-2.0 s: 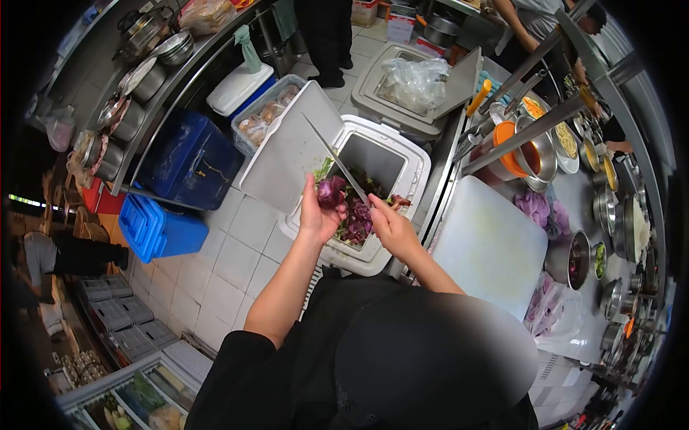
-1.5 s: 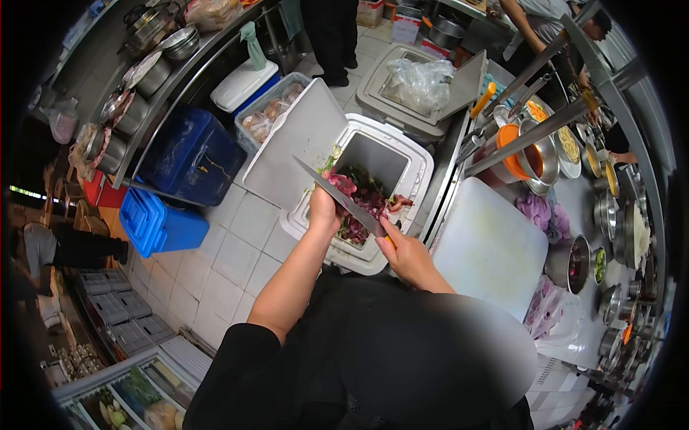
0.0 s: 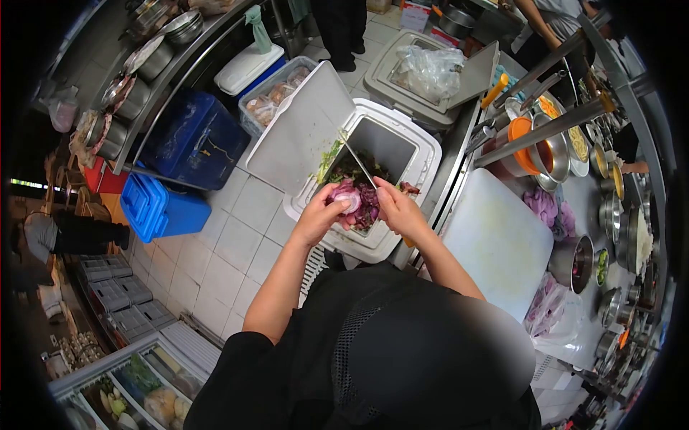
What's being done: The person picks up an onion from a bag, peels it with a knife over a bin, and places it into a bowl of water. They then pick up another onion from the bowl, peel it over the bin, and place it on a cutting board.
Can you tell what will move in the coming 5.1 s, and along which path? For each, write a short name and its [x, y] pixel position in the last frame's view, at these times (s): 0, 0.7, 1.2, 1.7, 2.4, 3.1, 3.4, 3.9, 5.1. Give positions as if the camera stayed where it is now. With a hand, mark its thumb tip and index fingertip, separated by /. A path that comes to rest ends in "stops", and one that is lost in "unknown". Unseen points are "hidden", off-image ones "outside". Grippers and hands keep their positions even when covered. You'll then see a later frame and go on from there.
long knife with yellow handle: [368, 178] [330, 198] [377, 172] [363, 178] [379, 173] [376, 164] [381, 167] [367, 186] [353, 190]
small red onion: [346, 199] [349, 199] [353, 201] [344, 194] [340, 185] [351, 187] [345, 180] [333, 189] [354, 205]
left hand: [348, 195]/[351, 186] [357, 213]/[353, 190] [362, 211]/[352, 189] [354, 203]/[347, 181] [341, 188]/[338, 172] [356, 195]/[342, 182] [337, 184]/[333, 170] [318, 170]/[337, 178] [337, 185]/[357, 199]
right hand: [376, 192]/[377, 175] [360, 224]/[371, 188] [394, 188]/[380, 182] [384, 190]/[366, 186] [388, 183]/[377, 184] [388, 180]/[373, 199] [392, 177]/[378, 196] [378, 198]/[374, 183] [373, 223]/[379, 198]

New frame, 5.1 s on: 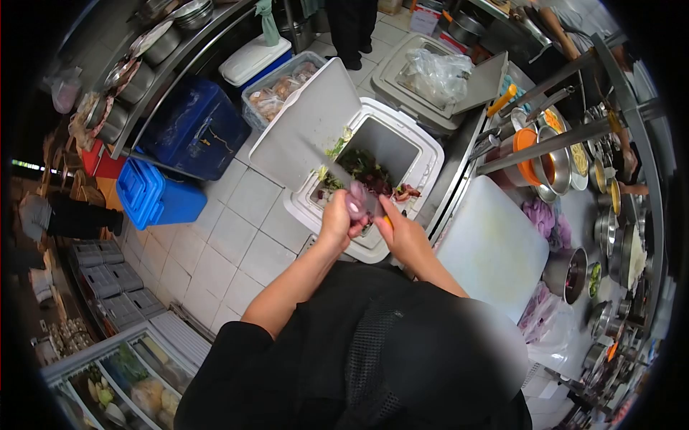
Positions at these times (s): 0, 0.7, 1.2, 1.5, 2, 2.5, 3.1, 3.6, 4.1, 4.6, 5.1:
long knife with yellow handle: [357, 189] [361, 206] [414, 178] [405, 198] [466, 261] [502, 268] [504, 266] [504, 266] [504, 266] [482, 247] [462, 203]
small red onion: [354, 204] [348, 199] [374, 174] stops
dark red onion: hidden hidden hidden hidden hidden hidden hidden hidden [570, 224] [387, 172] [388, 159]
left hand: [342, 183]/[362, 198] [336, 178]/[348, 185] [355, 131]/[335, 123] [411, 179]/[398, 136] [377, 127]/[371, 128] [545, 253]/[553, 240] [559, 275]/[559, 266] [560, 284]/[560, 270] [578, 227]/[571, 218] [382, 148]/[396, 161] [383, 134]/[396, 147]
right hand: [376, 223]/[383, 199] [390, 237]/[399, 208] [419, 205]/[441, 177] [409, 221]/[435, 187] [459, 291]/[488, 274] [502, 301]/[517, 288] [529, 353]/[534, 346] [532, 342]/[536, 333] [520, 317]/[526, 306] [475, 286]/[486, 259] [461, 242]/[465, 222]

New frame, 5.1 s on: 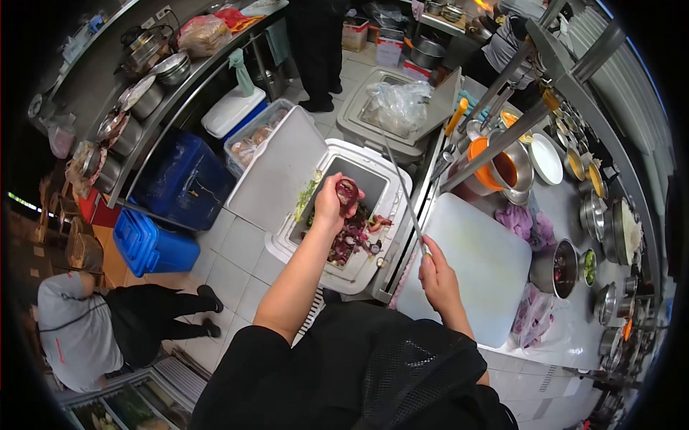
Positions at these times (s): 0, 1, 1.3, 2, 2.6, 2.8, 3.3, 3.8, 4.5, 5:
long knife with yellow handle: [415, 220] [358, 221] [369, 209] [348, 214] [342, 240] [342, 241] [326, 223] [344, 216] [347, 214] [322, 223]
dark red onion: [346, 192] [350, 218] [345, 224] [315, 222] [328, 219] [330, 221] [344, 248] [336, 238] [321, 246] [322, 238]
left hand: [337, 171]/[351, 181] [336, 195]/[351, 205] [334, 201]/[348, 208] [303, 203]/[324, 207] [321, 200]/[336, 208] [325, 203]/[341, 211] [335, 223]/[348, 227] [321, 210]/[338, 229] [306, 221]/[329, 230] [329, 241]/[324, 221]
right hand: [423, 258]/[425, 239] [372, 248]/[380, 222] [387, 218]/[369, 231] [354, 226]/[359, 212] [366, 267]/[373, 246] [367, 268]/[373, 245] [349, 249]/[356, 223] [366, 222]/[360, 251] [361, 216]/[352, 220] [341, 248]/[345, 221]

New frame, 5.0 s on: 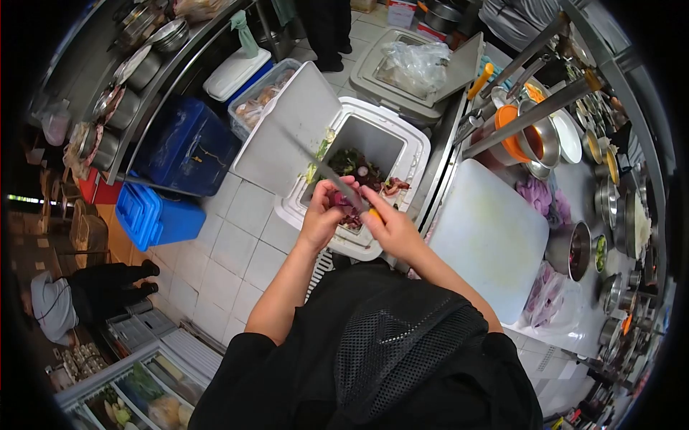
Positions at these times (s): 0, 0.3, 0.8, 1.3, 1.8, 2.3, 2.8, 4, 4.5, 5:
long knife with yellow handle: [342, 187] [328, 192] [346, 185] [361, 178] [329, 186] [354, 176] [353, 178] [371, 175] [355, 177] [376, 173]
dark red onion: [340, 202] [340, 196] [340, 199] [337, 198] [340, 198] [343, 200] [341, 199] [338, 199] [342, 205] [332, 262]
left hand: [348, 206]/[343, 183] [353, 206]/[343, 184] [353, 207]/[340, 174] [349, 209]/[335, 177] [350, 208]/[340, 174] [350, 214]/[340, 177] [339, 198]/[342, 174] [337, 201]/[343, 178] [328, 202]/[340, 175] [348, 228]/[348, 227]
right hand: [363, 214]/[366, 184] [353, 224]/[362, 188] [366, 211]/[363, 186] [377, 192]/[364, 184] [356, 219]/[361, 184] [374, 193]/[362, 184] [372, 194]/[355, 185] [382, 185]/[376, 175] [371, 182]/[369, 218] [388, 174]/[380, 196]

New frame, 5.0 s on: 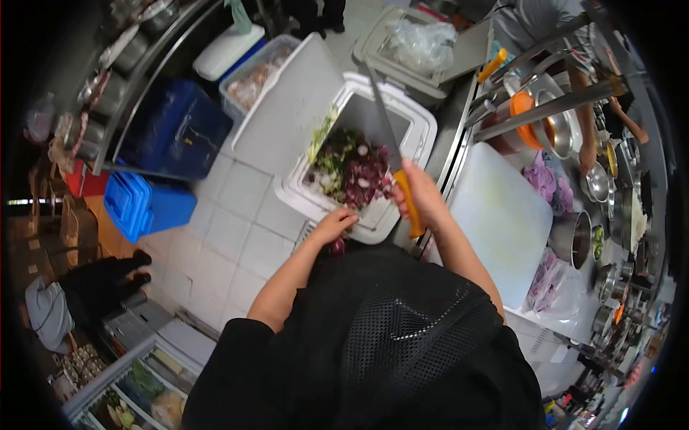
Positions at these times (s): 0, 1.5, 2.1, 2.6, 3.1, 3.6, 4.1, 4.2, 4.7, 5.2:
long knife with yellow handle: [393, 154] [380, 186] [391, 177] [370, 181] [352, 183] [352, 186] [381, 168] [389, 167] [382, 172] [372, 175]
dark red onion: [337, 246] [353, 212] [359, 194] [356, 196] [355, 199] [360, 204] [362, 202] [361, 200] [366, 202] [357, 198]
left hand: [355, 210]/[353, 209] [362, 227]/[355, 188] [341, 170]/[366, 173] [341, 167]/[362, 178] [368, 202]/[366, 180] [374, 206]/[373, 188] [370, 211]/[367, 186] [366, 210]/[365, 186] [368, 216]/[373, 188] [362, 202]/[357, 182]
right hand: [406, 155]/[397, 178] [404, 205]/[386, 197] [412, 194]/[394, 187] [396, 197]/[379, 191] [383, 218]/[387, 178] [384, 218]/[383, 183] [403, 194]/[394, 177] [408, 194]/[400, 174] [405, 192]/[386, 184] [393, 202]/[392, 179]

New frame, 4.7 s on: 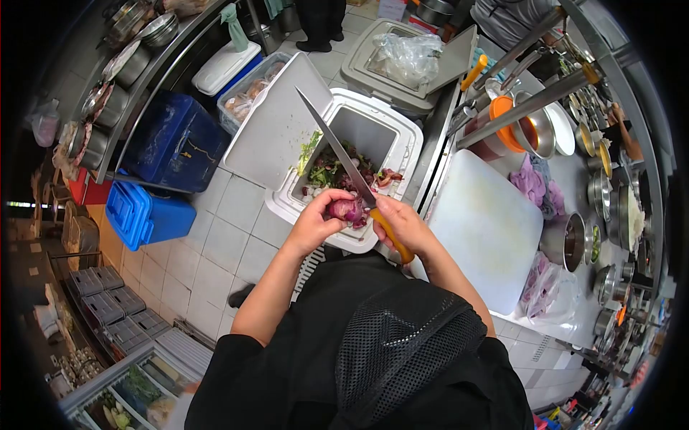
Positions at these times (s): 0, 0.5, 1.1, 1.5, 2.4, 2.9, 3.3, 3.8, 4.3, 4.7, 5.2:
long knife with yellow handle: [357, 181] [349, 184] [338, 193] [356, 175] [320, 196] [334, 195] [357, 175] [351, 181] [361, 173] [329, 197] [315, 204]
dark red onion: [343, 210] [336, 207] [330, 208] [337, 215] [332, 213] [327, 211] [333, 214] [335, 203] [329, 208] [326, 211] [329, 203]
left hand: [346, 223]/[350, 197] [340, 210]/[337, 191] [341, 213]/[332, 194] [333, 221]/[337, 196] [337, 209]/[330, 190] [338, 211]/[329, 193] [322, 213]/[333, 191] [329, 203]/[332, 184] [325, 202]/[337, 182] [311, 189]/[335, 193] [320, 190]/[336, 188]
right hand: [378, 198]/[362, 192] [369, 209]/[370, 188] [359, 215]/[353, 193] [372, 187]/[363, 182] [347, 228]/[348, 195] [354, 223]/[352, 192] [371, 190]/[366, 181] [369, 201]/[354, 192] [374, 188]/[367, 181] [353, 218]/[354, 190] [340, 235]/[344, 196]

